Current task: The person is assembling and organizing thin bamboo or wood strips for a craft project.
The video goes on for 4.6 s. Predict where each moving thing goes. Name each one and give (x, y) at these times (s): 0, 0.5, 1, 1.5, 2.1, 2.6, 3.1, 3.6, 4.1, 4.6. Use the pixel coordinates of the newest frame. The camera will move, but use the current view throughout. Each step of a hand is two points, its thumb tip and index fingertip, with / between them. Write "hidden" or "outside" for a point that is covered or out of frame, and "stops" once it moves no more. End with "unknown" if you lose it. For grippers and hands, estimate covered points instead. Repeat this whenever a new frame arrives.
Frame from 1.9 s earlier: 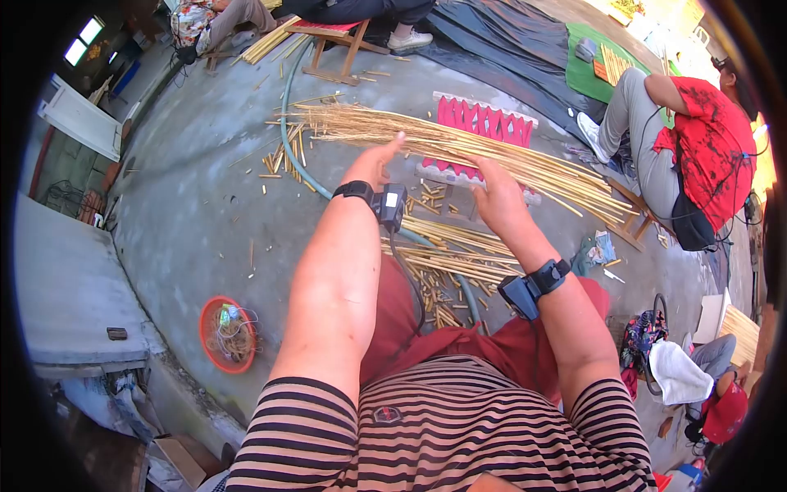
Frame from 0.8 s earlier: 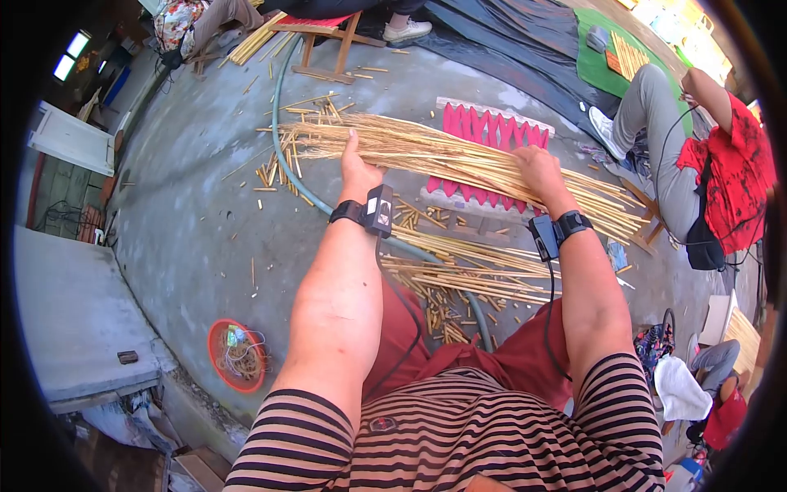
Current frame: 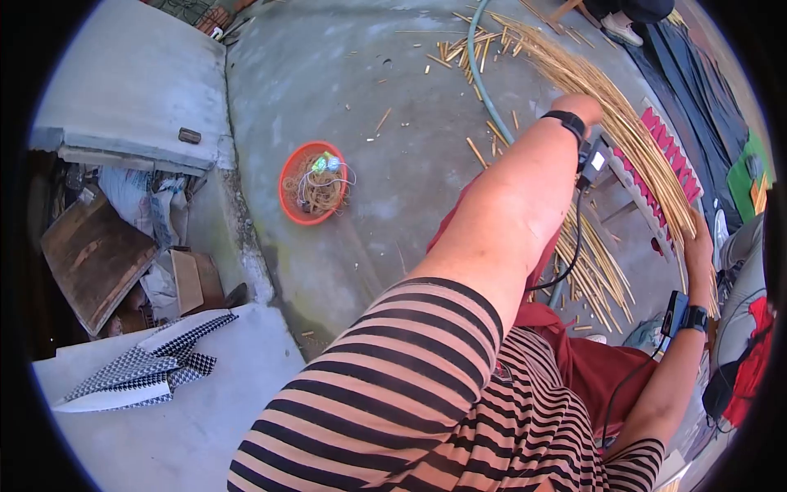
bundle of long tasseled stalks: (633, 138) (650, 163) (653, 172) (640, 169) (657, 173) (665, 132) (758, 205) (664, 195) (649, 200) (655, 190)
left hand: (594, 121)/(585, 136) (639, 141)/(641, 138) (677, 162)/(667, 162) (689, 173)/(684, 170) (688, 185)/(672, 184) (729, 187)/(724, 162) unknown
right hand: (690, 227)/(696, 208) (693, 295)/(697, 286) (680, 243)/(703, 214) (665, 206)/(685, 176) (686, 199)/(691, 190) (703, 205)/(711, 201) (694, 272)/(733, 250) (660, 303)/(670, 278) (655, 295)/(663, 276) (640, 296)/(643, 281)

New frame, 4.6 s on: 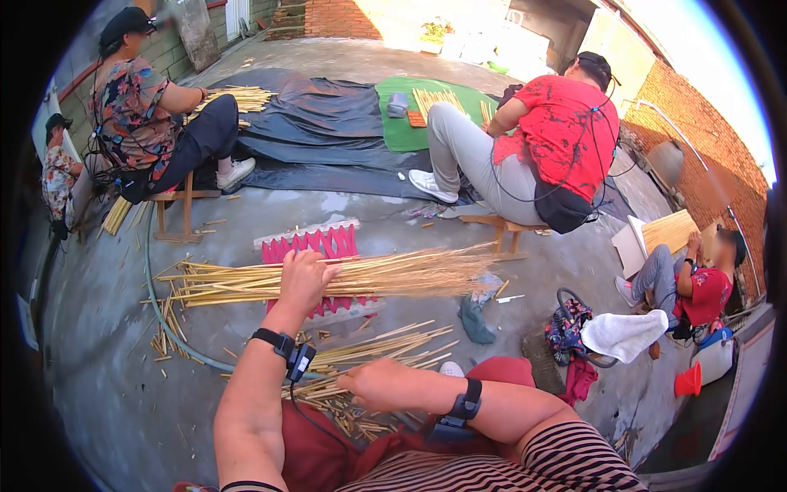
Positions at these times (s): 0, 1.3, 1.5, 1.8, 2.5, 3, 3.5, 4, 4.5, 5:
pile of trimmed yellow stalks: (369, 354) (348, 364) (350, 361) (352, 359) (364, 360) (366, 370) (369, 376) (339, 367) (330, 374) (327, 375)
left hand: (337, 277)/(327, 270) (349, 384)/(346, 374) (322, 364)/(321, 361) (318, 361)/(317, 355) (319, 350)/(319, 349) (340, 359)/(336, 358) (372, 388)/(364, 369) (327, 369)/(329, 363) (313, 384)/(307, 362) (322, 396)/(319, 379)
right hand: (361, 396)/(352, 385) (412, 388)/(409, 372) (412, 414)/(401, 397) (411, 411)/(402, 398) (419, 415)/(408, 402) (424, 419)/(411, 405) (413, 441)/(405, 432) (410, 442)/(393, 428) (398, 452)/(388, 443) (389, 458)/(381, 450)

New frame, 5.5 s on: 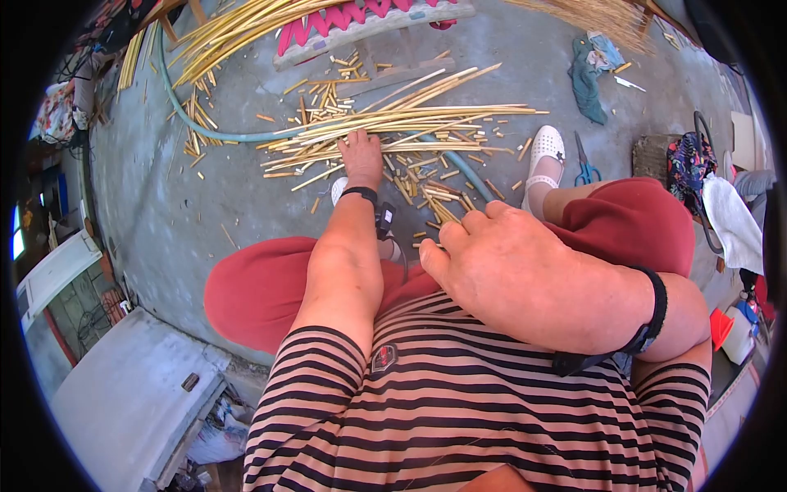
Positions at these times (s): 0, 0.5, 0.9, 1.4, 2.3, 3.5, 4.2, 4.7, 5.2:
pile of trimmed yellow stalks: (387, 123) (270, 228) stops
small bunch of trimmed yellow stalks: hidden (391, 90) (259, 20) (175, 115) (123, 75) (120, 60) (137, 53) (138, 51) (157, 28)
left hand: (374, 148)/(372, 140) (362, 118)/(366, 115) (288, 64)/(328, 42) (115, 101)/(118, 93) (115, 58)/(114, 52) (131, 37)/(128, 27) (124, 35)/outside (131, 36)/(131, 23) (159, 9)/(156, 4)
right hand: (470, 277)/(459, 256) (459, 242)/(449, 227) (312, 5)/outside (318, 47)/(309, 115) outside/(248, 44) (285, 24)/(270, 89) (296, 118)/(300, 146) (331, 30)/(300, 78) outside

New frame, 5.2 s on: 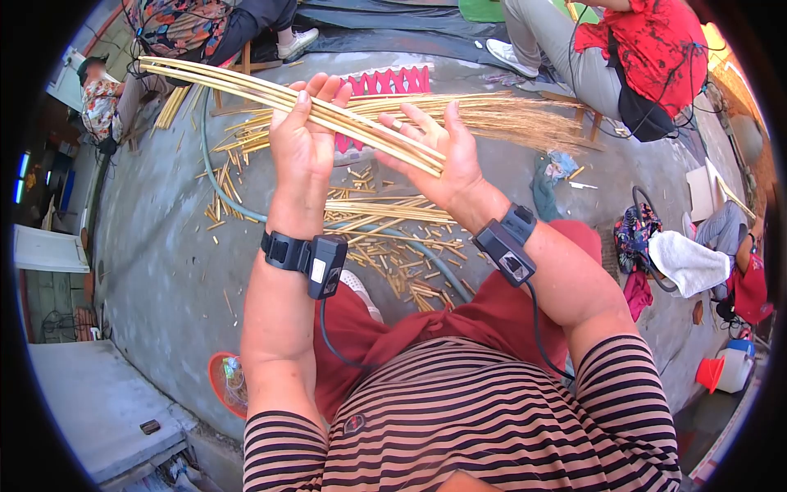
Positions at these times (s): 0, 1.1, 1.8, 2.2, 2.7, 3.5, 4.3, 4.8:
small bunch of trimmed yellow stalks: (301, 105) (288, 98) (261, 105) (264, 105) (304, 102) (301, 92) (271, 62) (260, 130)
left hand: (307, 93)/(302, 87) (339, 104)/(328, 97) (317, 106)/(306, 100) (321, 108)/(311, 100) (374, 111)/(366, 103) (353, 111)/(350, 103) (332, 105)/(336, 100) (230, 104)/(234, 100)
right hand: (458, 101)/(400, 109) (450, 104)/(401, 118) (391, 144)/(383, 148) (400, 135)/(386, 147) (458, 89)/(408, 100) (397, 156)/(384, 168) (385, 186)/(385, 202) (421, 253)/(420, 261)

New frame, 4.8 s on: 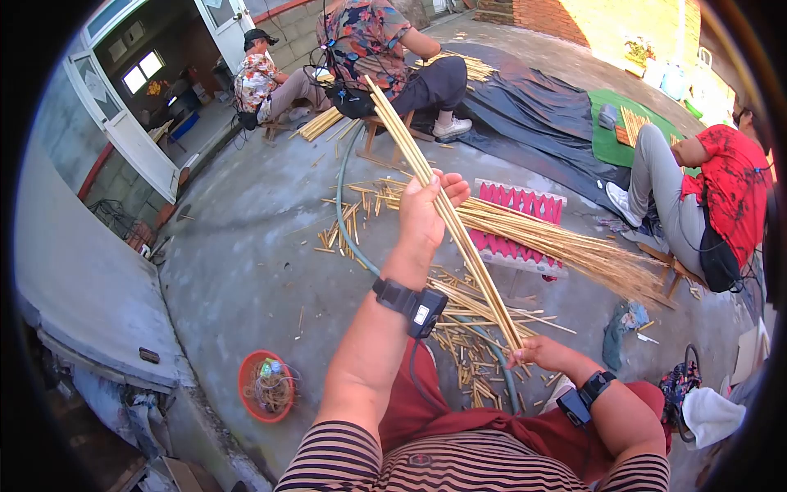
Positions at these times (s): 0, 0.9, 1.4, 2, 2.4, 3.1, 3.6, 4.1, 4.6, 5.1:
small bunch of trimmed yellow stalks: (445, 207) (507, 249) (498, 249) (516, 243) (494, 256) (498, 289) (479, 279) (487, 283) (493, 282) (502, 267)
left hand: (438, 176)/(442, 175) (499, 197)/(508, 199) (447, 174)/(485, 164) (513, 215)/(521, 218) (482, 210)/(489, 211) (483, 221)/(487, 219) (447, 204)/(450, 200) (460, 205)/(465, 203) (472, 208)/(478, 205) (492, 219)/(497, 221)
right hand: (515, 353)/(510, 359) (510, 299)/(507, 311) (506, 306)/(504, 317) (526, 283)/(509, 296) (500, 302)/(496, 305) (503, 302)/(492, 307) (497, 320)/(487, 328) (502, 322)/(492, 331) (504, 319)/(495, 327) (520, 292)/(498, 302)

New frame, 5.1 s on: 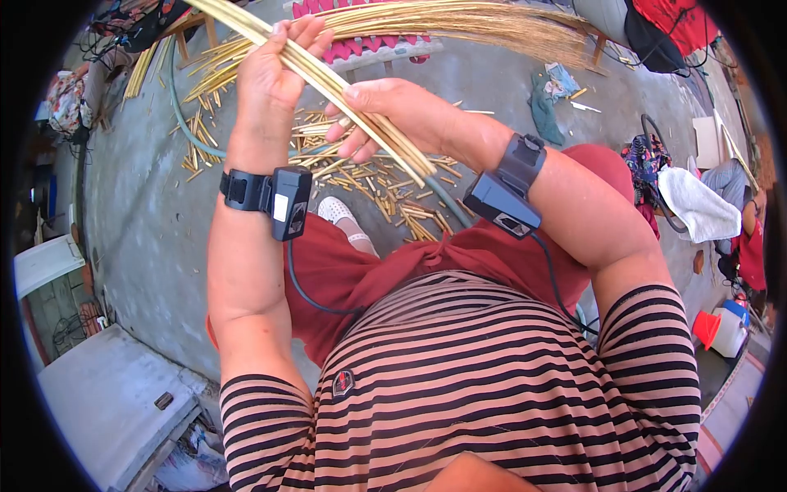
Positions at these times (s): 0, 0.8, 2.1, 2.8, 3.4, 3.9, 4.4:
small bunch of trimmed yellow stalks: (314, 71) (257, 48) (252, 41) (253, 24) (249, 23) (244, 17) (252, 18)
left hand: (274, 26)/(285, 24) (218, 29)/(224, 28) (294, 21)/(312, 20) (292, 7)/(313, 5) (283, 6)/(302, 3) (294, 7)/(313, 8) (297, 9)/(320, 7)
right hand: (349, 87)/(331, 116) outside/(357, 18) outside/(355, 0) outside outside outside/(331, 22) outside/(349, 6)

